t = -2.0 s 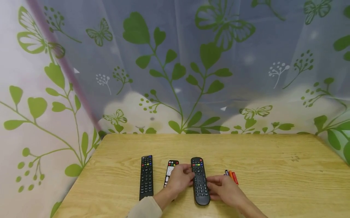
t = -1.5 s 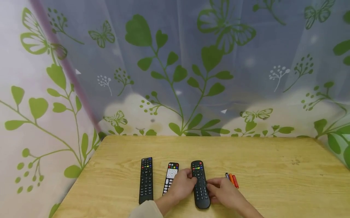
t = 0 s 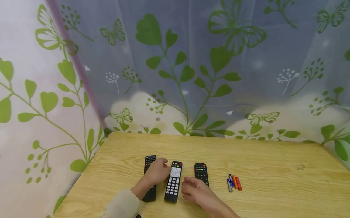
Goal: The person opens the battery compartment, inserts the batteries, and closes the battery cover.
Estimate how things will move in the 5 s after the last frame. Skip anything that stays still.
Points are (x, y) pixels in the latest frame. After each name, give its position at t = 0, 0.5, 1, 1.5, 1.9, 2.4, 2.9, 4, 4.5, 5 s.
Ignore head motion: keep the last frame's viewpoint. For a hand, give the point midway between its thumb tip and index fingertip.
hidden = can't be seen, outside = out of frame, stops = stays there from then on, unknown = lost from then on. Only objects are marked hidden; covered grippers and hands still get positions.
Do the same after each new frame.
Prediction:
black remote with white buttons: (174, 182) (174, 181) (175, 179) (175, 175) (174, 173) (175, 173) (177, 172) (179, 171) (177, 172) (173, 172)
left hand: (169, 161) (170, 166) (173, 166) (172, 161) (171, 158) (171, 157) (171, 157) (175, 154) (173, 154) (171, 154)
right hand: (183, 178) (181, 176) (178, 175) (179, 171) (178, 168) (179, 168) (181, 167) (180, 167) (177, 169) (177, 176)

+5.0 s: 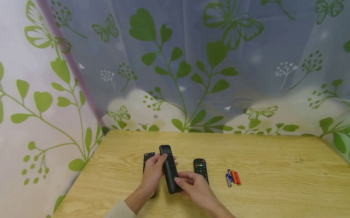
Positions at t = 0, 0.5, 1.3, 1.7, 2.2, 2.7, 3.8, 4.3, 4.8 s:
black remote with white buttons: (170, 170) (172, 171) (171, 172) (172, 171) (171, 174) (170, 174) (172, 178) (169, 178) (166, 178)
black battery cover: (172, 181) (174, 183) (172, 183) (174, 183) (173, 185) (173, 186) (186, 188) (186, 196) (184, 197)
left hand: (169, 151) (170, 153) (169, 155) (170, 155) (169, 157) (169, 158) (170, 159) (168, 161) (164, 160)
right hand: (176, 173) (178, 174) (170, 173) (170, 174) (170, 176) (170, 175) (186, 165) (188, 183) (186, 192)

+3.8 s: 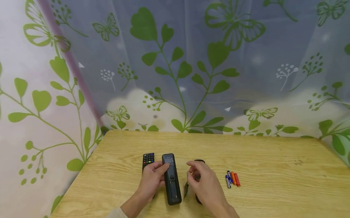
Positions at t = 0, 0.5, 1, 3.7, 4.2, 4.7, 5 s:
black battery cover: (186, 189) (186, 197) (184, 198) (272, 184) (274, 182) stops
right hand: (186, 166) (188, 184) (185, 193) (264, 175) (265, 169) (244, 166) (226, 172)

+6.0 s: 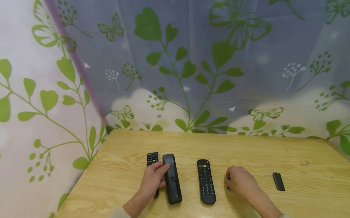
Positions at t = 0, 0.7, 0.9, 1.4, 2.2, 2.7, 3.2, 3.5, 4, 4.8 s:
blue and silver battery: (230, 184) (228, 184) (227, 182) (202, 176) (175, 184) (175, 189) (176, 190) (177, 190) (179, 186) (180, 185)
right hand: (224, 177) (224, 179) (221, 175) (199, 167) (174, 176) (172, 181) (172, 179) (174, 179) (175, 172) (173, 175)

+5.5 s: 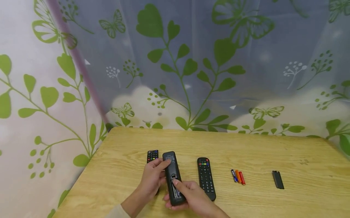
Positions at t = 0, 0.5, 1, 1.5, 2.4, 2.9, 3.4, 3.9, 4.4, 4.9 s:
blue and silver battery: (178, 191) (180, 193) (177, 185) (176, 186) (176, 188) (177, 188) (179, 188) (178, 186) (178, 184) (177, 182)
blue and silver battery: (234, 176) (234, 176) (234, 176) (234, 176) (225, 174) (221, 173) (197, 181) (183, 189) (180, 188) (176, 191)
right hand: (171, 181) (174, 184) (203, 169) (229, 161) (227, 167) (216, 165) (195, 177) (177, 184) (177, 187) (174, 188)

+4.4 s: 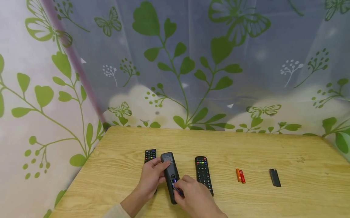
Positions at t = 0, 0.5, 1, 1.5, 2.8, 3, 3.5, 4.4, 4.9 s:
right hand: (174, 186) (172, 187) (177, 184) (174, 184) (172, 184) (172, 186) (173, 187) (197, 179) (256, 156)

